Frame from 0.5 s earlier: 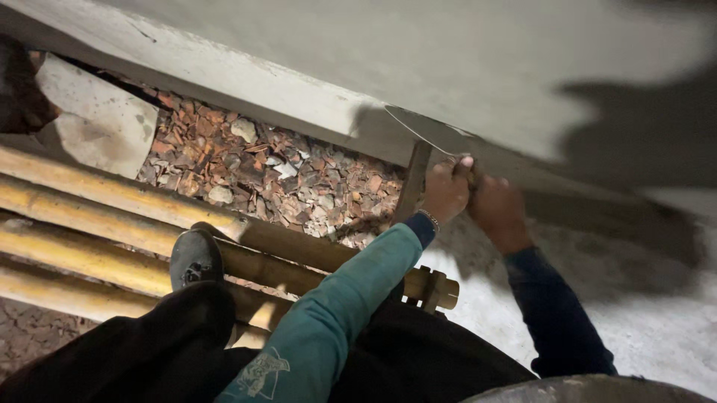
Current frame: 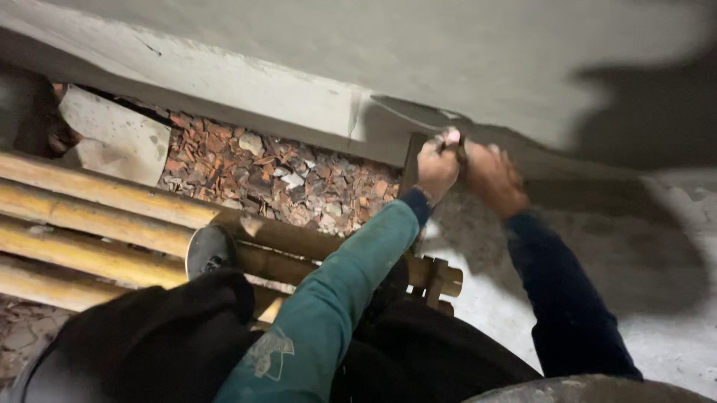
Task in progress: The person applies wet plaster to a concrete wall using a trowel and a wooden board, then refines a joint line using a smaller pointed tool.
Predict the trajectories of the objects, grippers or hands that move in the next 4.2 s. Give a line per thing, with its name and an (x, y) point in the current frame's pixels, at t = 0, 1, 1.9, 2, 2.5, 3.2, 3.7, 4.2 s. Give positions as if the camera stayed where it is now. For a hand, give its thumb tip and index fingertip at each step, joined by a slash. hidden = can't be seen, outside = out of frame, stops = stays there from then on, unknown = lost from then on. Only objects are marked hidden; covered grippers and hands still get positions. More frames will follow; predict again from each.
pointed metal trowel: (421, 118) (397, 111) (453, 127) (457, 130) (454, 124) (431, 113) (444, 122) (413, 108)
left hand: (453, 137)/(454, 139) (422, 149)/(431, 151) (491, 156)/(488, 152) (495, 159)/(493, 152) (494, 150)/(488, 157) (463, 147)/(463, 150) (478, 148)/(477, 145) (449, 136)/(455, 129)
right hand: (461, 163)/(461, 147) (426, 168)/(427, 160) (479, 186)/(490, 161) (489, 187)/(496, 162) (491, 173)/(497, 167) (464, 168)/(469, 160) (474, 169)/(485, 155) (450, 160)/(452, 148)

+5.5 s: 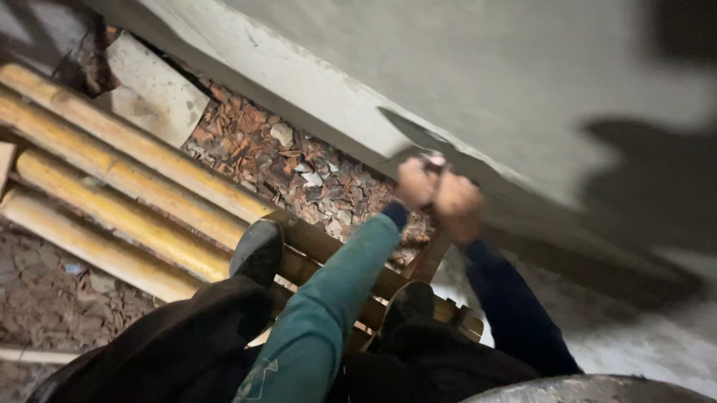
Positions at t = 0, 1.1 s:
left hand: (438, 166)/(438, 162) (407, 201)/(405, 183)
right hand: (441, 185)/(448, 183) (404, 189)/(412, 178)

